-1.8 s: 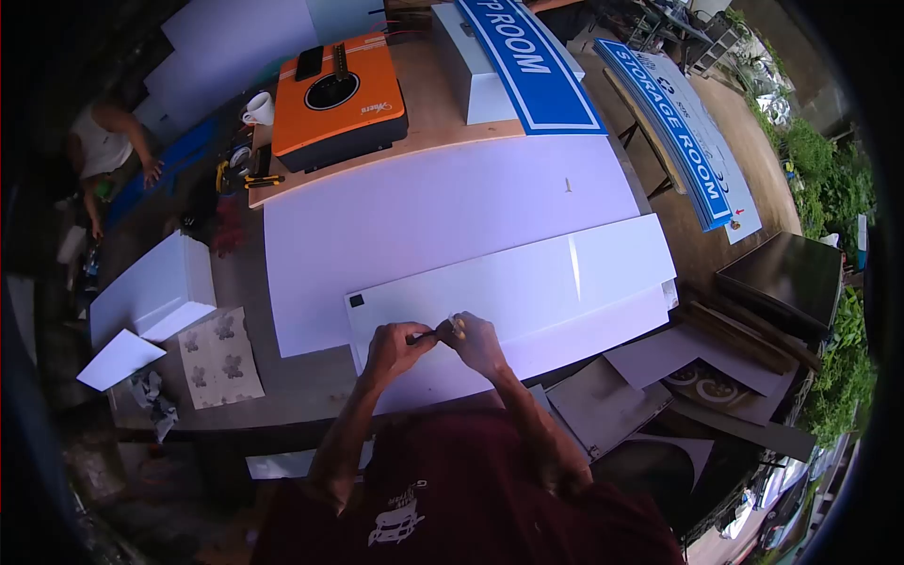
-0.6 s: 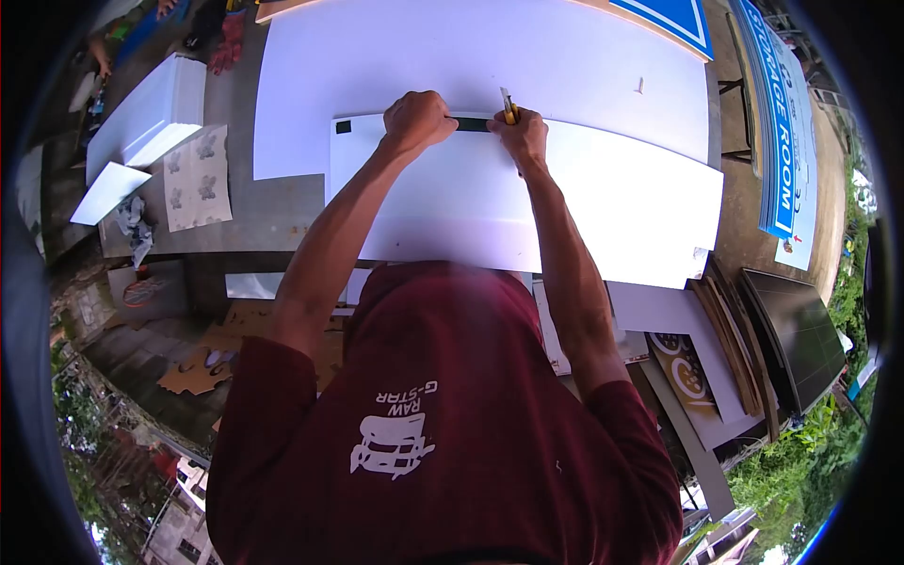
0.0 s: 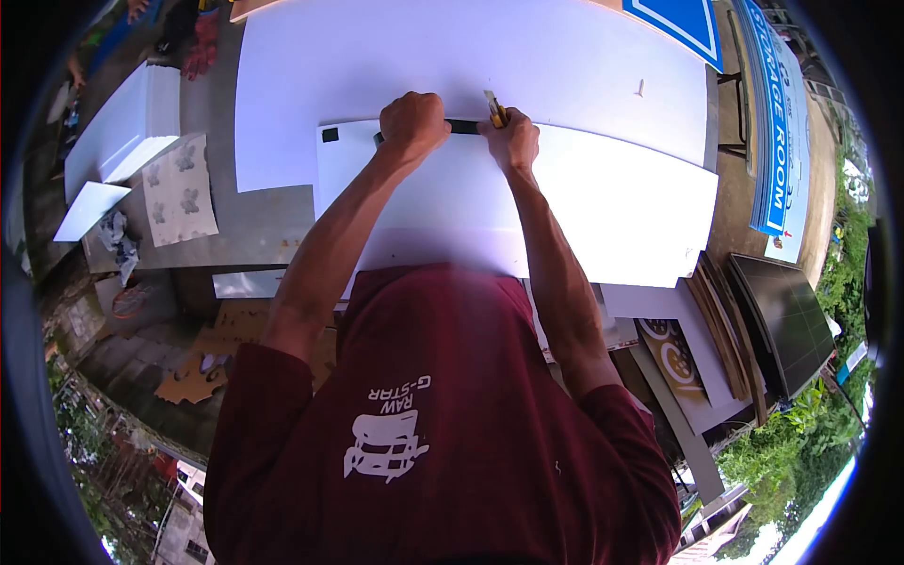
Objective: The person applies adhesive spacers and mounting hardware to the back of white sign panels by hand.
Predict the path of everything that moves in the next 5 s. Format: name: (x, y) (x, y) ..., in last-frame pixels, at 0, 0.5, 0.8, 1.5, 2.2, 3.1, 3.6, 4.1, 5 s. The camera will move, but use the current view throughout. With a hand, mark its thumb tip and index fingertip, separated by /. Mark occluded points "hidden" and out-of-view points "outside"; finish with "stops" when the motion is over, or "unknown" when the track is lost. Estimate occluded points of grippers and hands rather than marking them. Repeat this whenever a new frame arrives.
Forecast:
black tape roll with yellow core: (431, 129) (432, 129) (431, 128) (433, 128) (433, 127) (436, 199) (441, 219) (436, 212) (435, 213)
yellow and black utility knife: (497, 114) (491, 114) (493, 117) (488, 145) (476, 148) (509, 218) (511, 224) (503, 216) (496, 209)
left hand: (442, 125)/(431, 126) (442, 125)/(431, 126) (437, 128)/(430, 126) (443, 127)/(432, 124) (442, 127)/(433, 123) (457, 205)/(448, 201) (457, 217)/(449, 211) (446, 212)/(439, 212) (437, 218)/(432, 218)
right hand: (483, 126)/(495, 119) (481, 125)/(495, 119) (476, 128)/(499, 121) (481, 147)/(495, 159) (472, 158)/(482, 161) (484, 210)/(484, 211) (489, 224)/(493, 226) (485, 220)/(490, 226) (477, 215)/(500, 215)

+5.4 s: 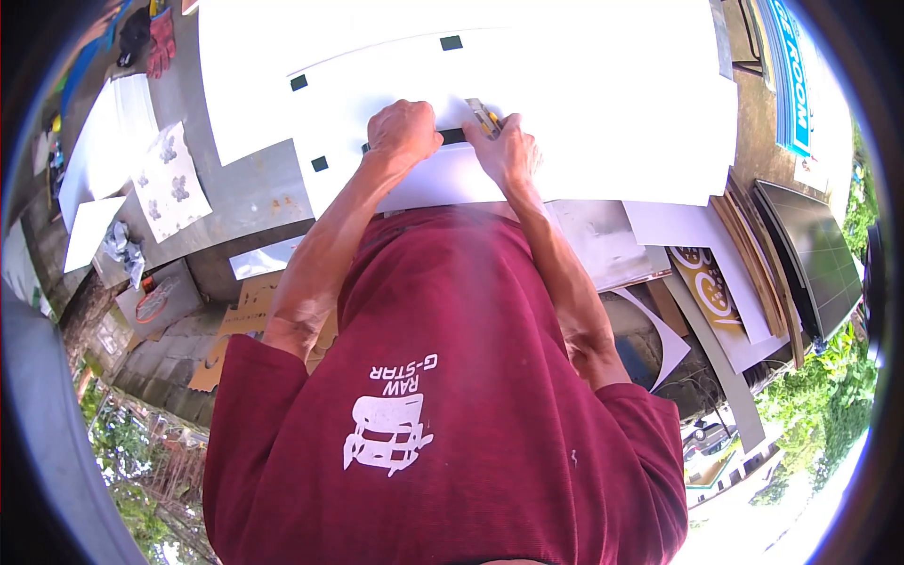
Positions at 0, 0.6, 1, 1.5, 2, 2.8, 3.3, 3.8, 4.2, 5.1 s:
black tape roll with yellow core: (422, 138) (419, 137) (418, 132) (363, 144) (454, 121) (599, 56) (587, 48) stops
yellow and black utility knife: (490, 123) (475, 153) (486, 180) (480, 117) (553, 121) (656, 65) (638, 53) (635, 53) (634, 52) (629, 45)
left hand: (430, 137)/(424, 138) (430, 135)/(424, 137) (426, 130)/(421, 128) (381, 146)/(377, 140) (486, 120)/(478, 118) (616, 60)/(605, 58) (603, 45)/(594, 46) (596, 46)/(588, 45) stops
right hand: (468, 129)/(502, 131) (470, 165)/(486, 166) (486, 188)/(497, 186) (461, 133)/(492, 132) (519, 114)/(517, 121) (638, 59)/(640, 67) (626, 52)/(634, 55) (624, 52)/(630, 54) stops

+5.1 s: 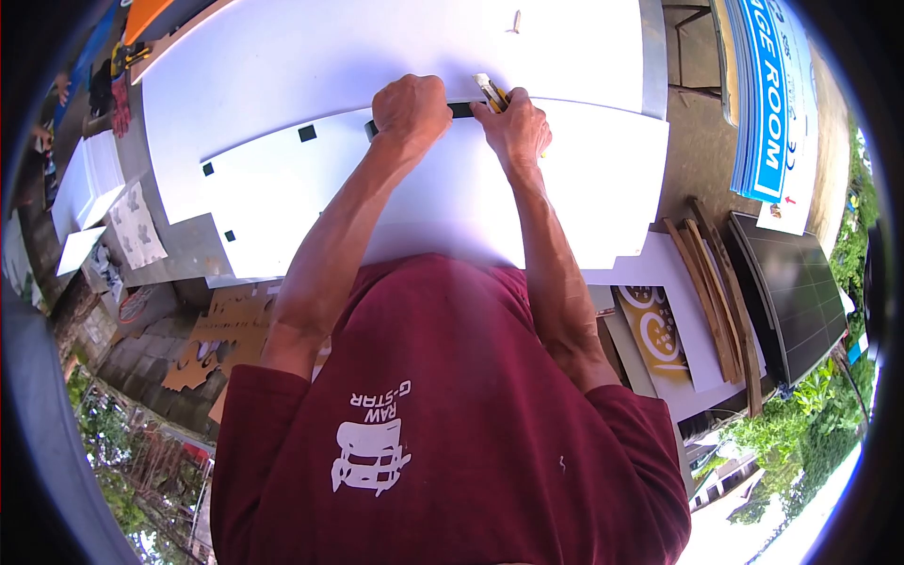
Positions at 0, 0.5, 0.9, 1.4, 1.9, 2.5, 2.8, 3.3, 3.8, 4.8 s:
black tape roll with yellow core: (429, 114) (430, 114) (429, 114) (418, 104) (383, 216) (407, 231) (423, 238) (429, 206) stops
yellow and black utility knife: (496, 99) (501, 122) (481, 123) (495, 149) (496, 94) (478, 236) (516, 239) (513, 194) (502, 192) (499, 212)
left hand: (438, 112)/(428, 116) (439, 110)/(430, 111) (439, 111)/(430, 109) (422, 104)/(415, 101) (404, 214)/(403, 199) (427, 241)/(426, 219) (438, 247)/(446, 222) (429, 213)/(428, 209) (429, 211)/(429, 204) (424, 220)/(423, 211)
right hand: (476, 111)/(505, 111) (482, 116)/(501, 128) (473, 128)/(489, 141) (483, 146)/(497, 159) (467, 101)/(496, 118) (448, 234)/(451, 232) (487, 230)/(487, 225) (484, 204)/(502, 192) (481, 201)/(498, 188) (480, 214)/(502, 214)

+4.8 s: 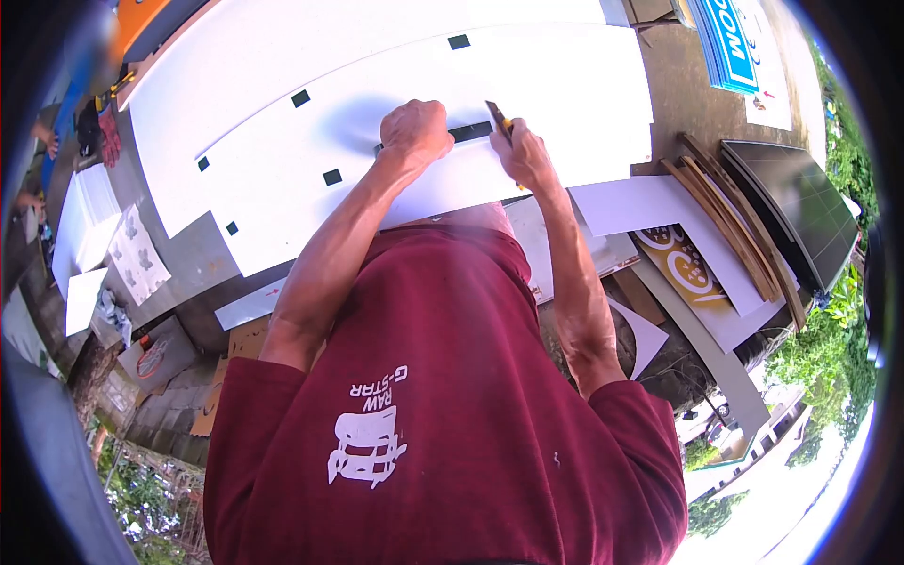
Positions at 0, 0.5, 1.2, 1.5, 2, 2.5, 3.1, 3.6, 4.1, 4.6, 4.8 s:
black tape roll with yellow core: (434, 137) (434, 139) (361, 157) (364, 161) (436, 113) (497, 95) (564, 48) (571, 56) (555, 46) stops
yellow and black utility knife: (506, 131) (485, 141) (491, 117) (508, 97) (650, 70) (643, 76) (633, 71) (630, 70) (613, 57) stops
long white sign panel: (383, 109) (383, 109) (383, 109) (383, 109) (368, 126) (375, 117) (355, 120) stops
left hand: (433, 147)/(430, 141) (438, 140)/(431, 135) (378, 162)/(377, 158) (382, 162)/(380, 159) (461, 111)/(449, 109) (521, 90)/(509, 91) (585, 54)/(572, 52) (588, 59)/(572, 56) (572, 43)/(562, 44) (564, 45)/(554, 46) (563, 44)/(553, 45)
right hand: (487, 134)/(508, 135) (480, 150)/(495, 156) (468, 128)/(499, 143) (481, 112)/(511, 123) (632, 70)/(649, 66) (624, 74)/(628, 80) (613, 59)/(605, 59) (610, 61)/(610, 66) (594, 48)/(596, 55) stops

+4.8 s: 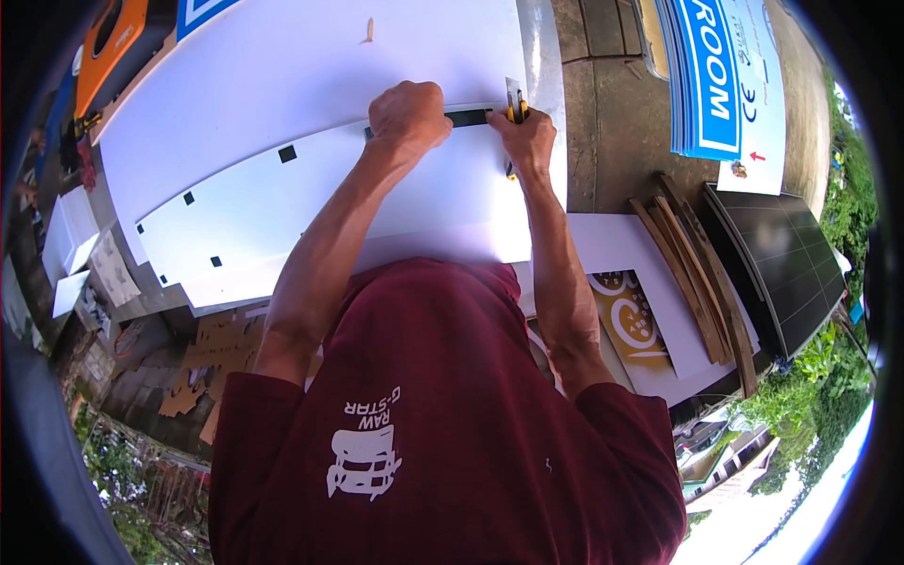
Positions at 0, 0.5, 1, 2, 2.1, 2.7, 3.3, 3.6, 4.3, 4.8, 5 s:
black tape roll with yellow core: (428, 121) (428, 122) (427, 118) (427, 117) (428, 117) (380, 159) (380, 196) (389, 209) (443, 200) (436, 203) (436, 205)
yellow and black utility knife: (516, 117) (510, 112) (509, 108) (487, 125) (486, 126) (505, 102) (490, 193) (488, 220) (531, 203) (524, 193) (523, 195)
left hand: (437, 122)/(429, 122) (439, 121)/(427, 123) (439, 121)/(428, 118) (441, 117)/(430, 114) (439, 118)/(429, 115) (405, 161)/(400, 151) (400, 201)/(397, 183) (414, 222)/(410, 207) (453, 208)/(446, 202) stops
right hand: (491, 115)/(502, 124) (484, 116)/(504, 119) (478, 113)/(511, 122) (483, 133)/(499, 141) (481, 135)/(498, 142) (475, 114)/(513, 115) (456, 173)/(450, 163) (454, 203)/(453, 191) (496, 206)/(507, 201) stops

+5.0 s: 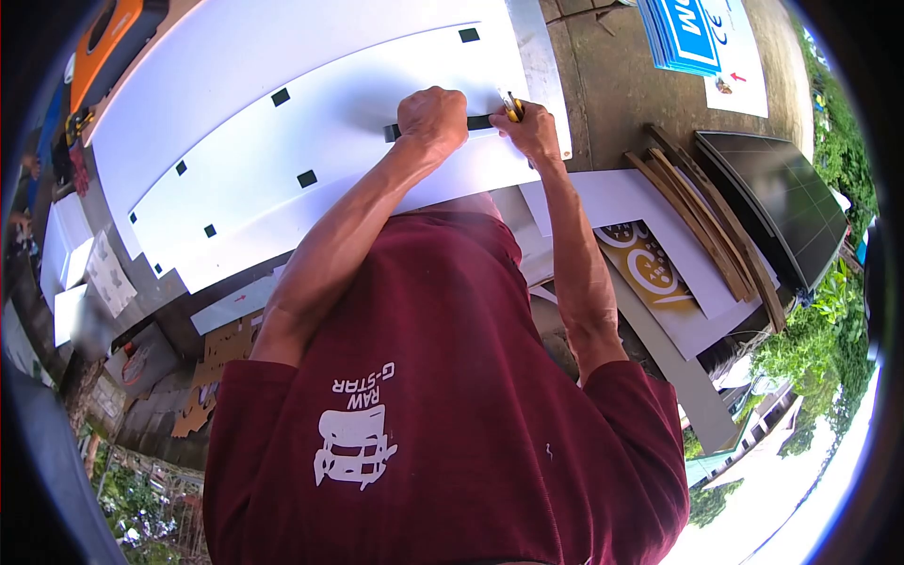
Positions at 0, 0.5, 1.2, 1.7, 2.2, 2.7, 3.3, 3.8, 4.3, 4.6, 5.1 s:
black tape roll with yellow core: (431, 129) (433, 129) (431, 127) (430, 127) (428, 130) (386, 90) (264, 34) (227, 50) stops
yellow and black utility knife: (516, 113) (512, 112) (524, 115) (498, 151) (513, 200) (512, 119) (511, 115) outside stops
left hand: (455, 126)/(444, 122) (448, 126)/(450, 123) (455, 130)/(446, 124) (460, 130)/(447, 122) (453, 132)/(446, 125) (398, 92)/(391, 83) (292, 33)/(279, 7) (248, 54)/(232, 40) (208, 167)/(203, 164) (226, 235)/(222, 242) (230, 234)/(233, 229)
right hand: (492, 120)/(499, 121) (493, 120)/(502, 120) (493, 115)/(525, 115) (486, 143)/(503, 150) (498, 176)/(511, 183) (483, 125)/(513, 141) (486, 126)/(516, 137) outside (504, 37)/(506, 23) (515, 59)/(516, 46) (380, 75)/(366, 47)

